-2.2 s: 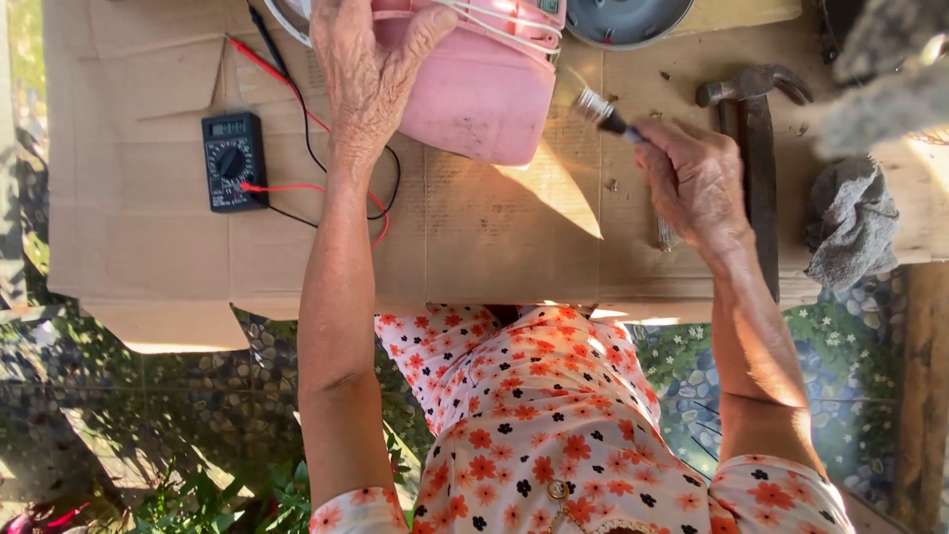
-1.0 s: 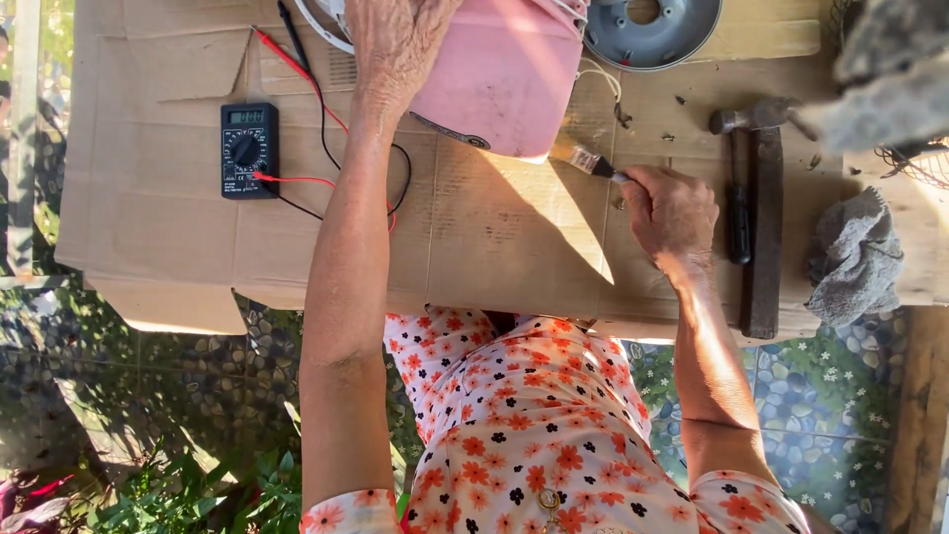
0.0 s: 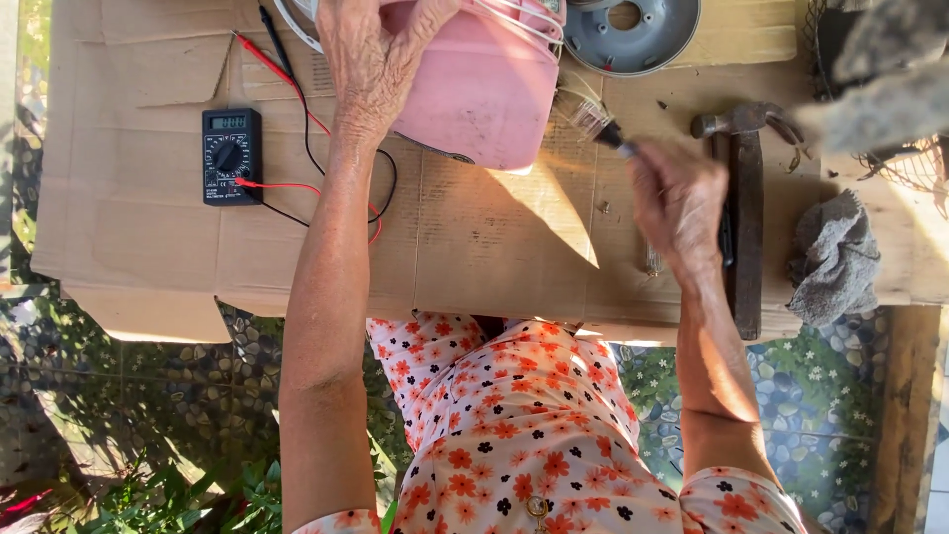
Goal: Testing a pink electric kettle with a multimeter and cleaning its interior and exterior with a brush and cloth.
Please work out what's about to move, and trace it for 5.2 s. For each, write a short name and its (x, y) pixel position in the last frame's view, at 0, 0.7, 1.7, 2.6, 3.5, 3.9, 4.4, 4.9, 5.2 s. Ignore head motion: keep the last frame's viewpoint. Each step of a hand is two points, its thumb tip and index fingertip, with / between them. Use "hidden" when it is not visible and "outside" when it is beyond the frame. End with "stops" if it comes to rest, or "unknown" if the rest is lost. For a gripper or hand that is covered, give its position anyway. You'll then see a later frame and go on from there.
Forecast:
pink electric kettle: (472, 80) (465, 80) (470, 86) (470, 86) (468, 80) (473, 82) (472, 83) (468, 77) (497, 87)
black-handled paintbrush: (609, 133) (667, 103) (725, 80) (660, 146) (607, 144) (613, 145) (599, 178) (613, 174) (654, 151)
left hand: (459, 1)/outside (457, 13)/outside (459, 20)/(413, 1) (460, 19)/outside (456, 9)/(416, 6) (458, 12)/(421, 0) (449, 8)/outside outside (453, 1)/(412, 27)
right hand: (635, 161)/(621, 146) (680, 141)/(664, 127) (730, 113)/(707, 109) (682, 164)/(671, 163) (646, 163)/(627, 161) (648, 160)/(629, 154) (628, 192)/(617, 184) (642, 187)/(631, 185) (661, 193)/(655, 174)

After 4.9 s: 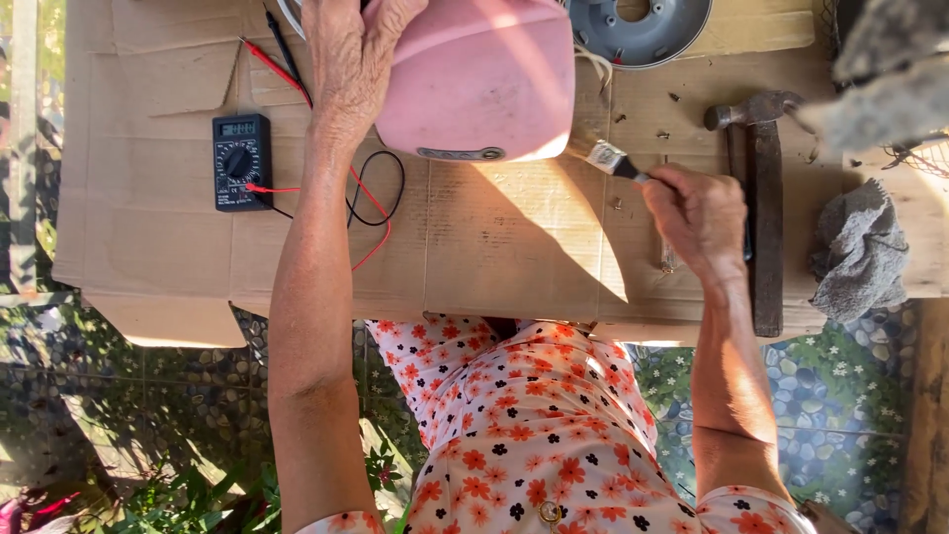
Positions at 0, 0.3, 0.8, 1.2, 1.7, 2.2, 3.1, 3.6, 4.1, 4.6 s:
pink electric kettle: (474, 74) (504, 84) (523, 89) (530, 92) (533, 83) (536, 75) (530, 78) (542, 87) (538, 102) (512, 109)
black-handled paintbrush: (624, 169) (666, 145) (558, 135) (738, 25) (548, 171) (534, 233) (483, 180) (525, 222) (657, 208) (673, 118)
left hand: outside outside/(416, 26) (502, 15)/(468, 19) (507, 13)/(472, 37) (517, 11)/(496, 13) (461, 90)/(451, 85) (524, 18)/(499, 20) (523, 2)/(499, 6) (527, 75)/(509, 6) (469, 85)/(443, 41)
right hand: (654, 183)/(643, 181) (674, 188)/(668, 168) (608, 156)/(583, 124) (754, 112)/(757, 82) (582, 205)/(557, 185) (562, 264)/(533, 243) (513, 224)/(483, 185) (572, 253)/(527, 221) (707, 249)/(673, 212) (672, 176)/(686, 119)

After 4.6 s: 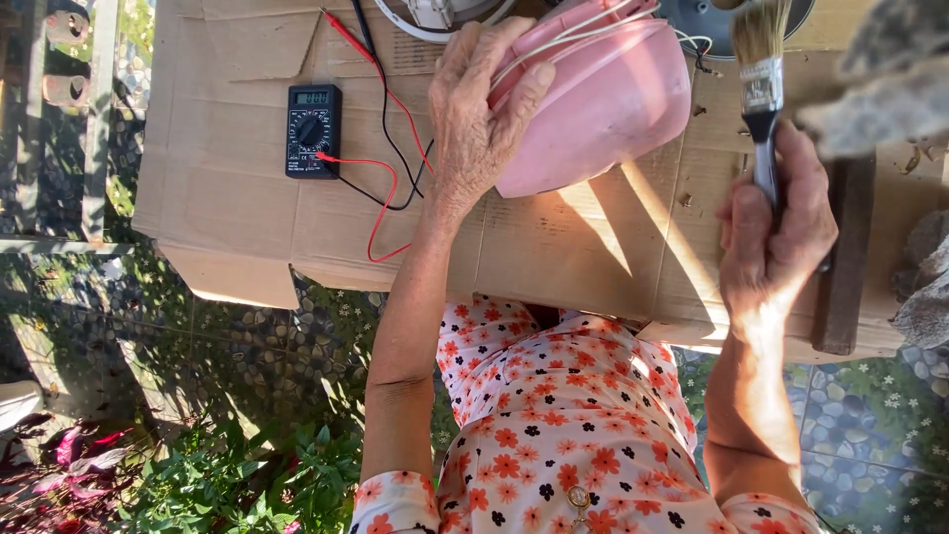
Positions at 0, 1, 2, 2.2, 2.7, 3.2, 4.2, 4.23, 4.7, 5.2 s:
black-handled paintbrush: (762, 122) (703, 151) (684, 129) (696, 140) (735, 174) (694, 190) (617, 216) (633, 207) (562, 199) (619, 163)
left hand: (549, 73)/(529, 26) (590, 118)/(558, 72) (594, 158)/(566, 114) (590, 156)/(563, 111) (583, 132)/(554, 88) (584, 130)/(554, 85) (571, 125)/(544, 78) (568, 124)/(541, 77) (524, 96)/(528, 51) (497, 100)/(530, 52)
right hand: (753, 184)/(777, 125) (706, 203)/(710, 165) (691, 177)/(700, 140) (698, 189)/(712, 156) (728, 214)/(734, 182) (693, 228)/(701, 206) (641, 245)/(638, 222) (649, 243)/(645, 221) (595, 238)/(583, 199) (645, 218)/(631, 163)

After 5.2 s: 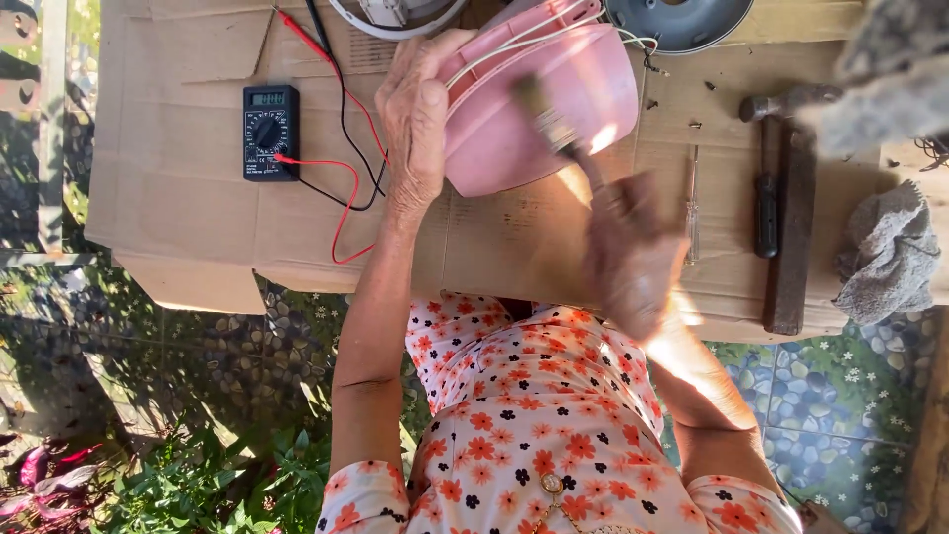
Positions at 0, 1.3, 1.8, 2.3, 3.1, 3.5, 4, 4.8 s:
pink electric kettle: (537, 95) (505, 72) (509, 67) (502, 66) (503, 65) (498, 67) (504, 63) (514, 61)
black-handled paintbrush: (571, 150) (614, 171) (591, 204) (510, 221) (629, 157) (626, 160) (610, 184) (657, 168)
left hand: (438, 88)/(472, 39) outside outside outside outside outside outside outside
right hand: (601, 204)/(581, 149) (617, 218)/(622, 181) (584, 230)/(585, 195) (580, 230)/(589, 204) (623, 218)/(631, 171) (626, 211)/(630, 174) (619, 218)/(612, 183) (672, 211)/(673, 178)

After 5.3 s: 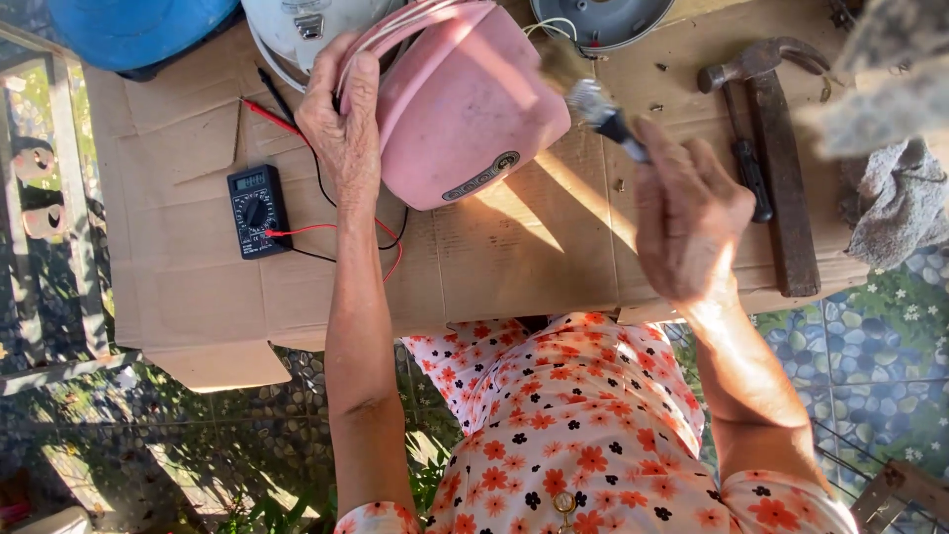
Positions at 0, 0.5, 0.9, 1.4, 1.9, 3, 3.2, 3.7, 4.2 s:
pink electric kettle: (463, 104) (485, 114) (483, 121) (505, 124) (482, 170) (476, 134) (460, 146) (432, 101) (419, 109)
black-handled paintbrush: (612, 126) (540, 133) (727, 10) (583, 116) (626, 139) (533, 210) (539, 239) (566, 199) (594, 100)
left hand: (367, 64)/(363, 38) (385, 101)/(398, 70) (450, 81)/(445, 70) (605, 160)/(547, 100) (507, 265)/(468, 225) (414, 197)/(394, 140) (381, 211)/(360, 185) (329, 128)/(318, 118) (311, 145)/(307, 134)
right hand: (639, 174)/(628, 126) (596, 139)/(568, 105) (793, 43)/outside (607, 155)/(592, 142) (662, 173)/(637, 153) (565, 223)/(548, 204) (568, 237)/(557, 238) (601, 209)/(580, 194) (634, 102)/(627, 107)

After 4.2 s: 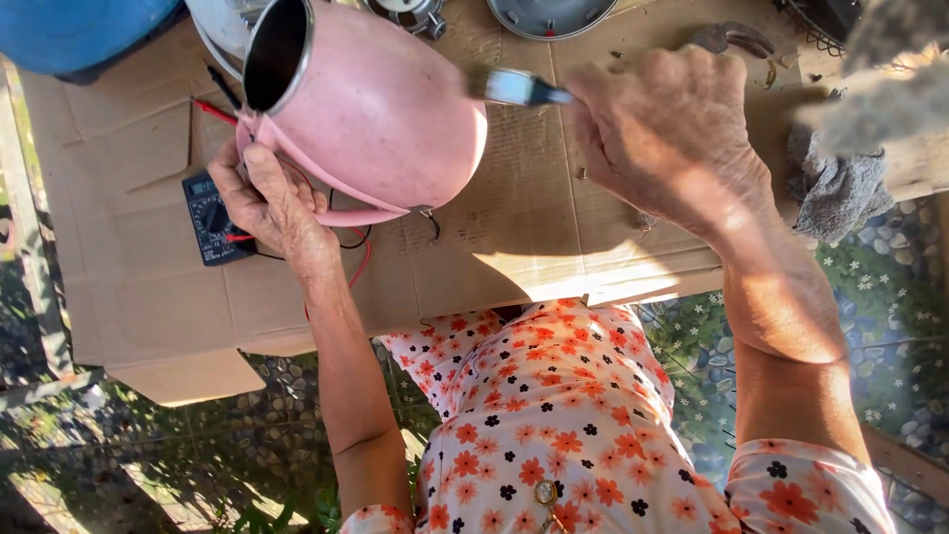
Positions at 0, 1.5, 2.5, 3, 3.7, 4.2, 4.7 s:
pink electric kettle: (368, 110) (347, 141) (354, 100) (356, 92) (348, 97) (377, 109) (375, 107)
black-handled paintbrush: (543, 92) (395, 54) (501, 139) (483, 191) (542, 81) (513, 92) (521, 148)
left hand: (254, 156)/(251, 144) (225, 206)/(245, 199) (241, 138)/(246, 147) (238, 103)/(240, 114) (233, 153)/(274, 156) (273, 159)/(316, 177) (276, 166)/(319, 175)
right hand: (583, 91)/(577, 97) (467, 42)/(472, 72) (547, 127)/(549, 144) (520, 182)/(501, 173) (565, 116)/(560, 86) (540, 114)/(529, 97) (554, 147)/(550, 148)

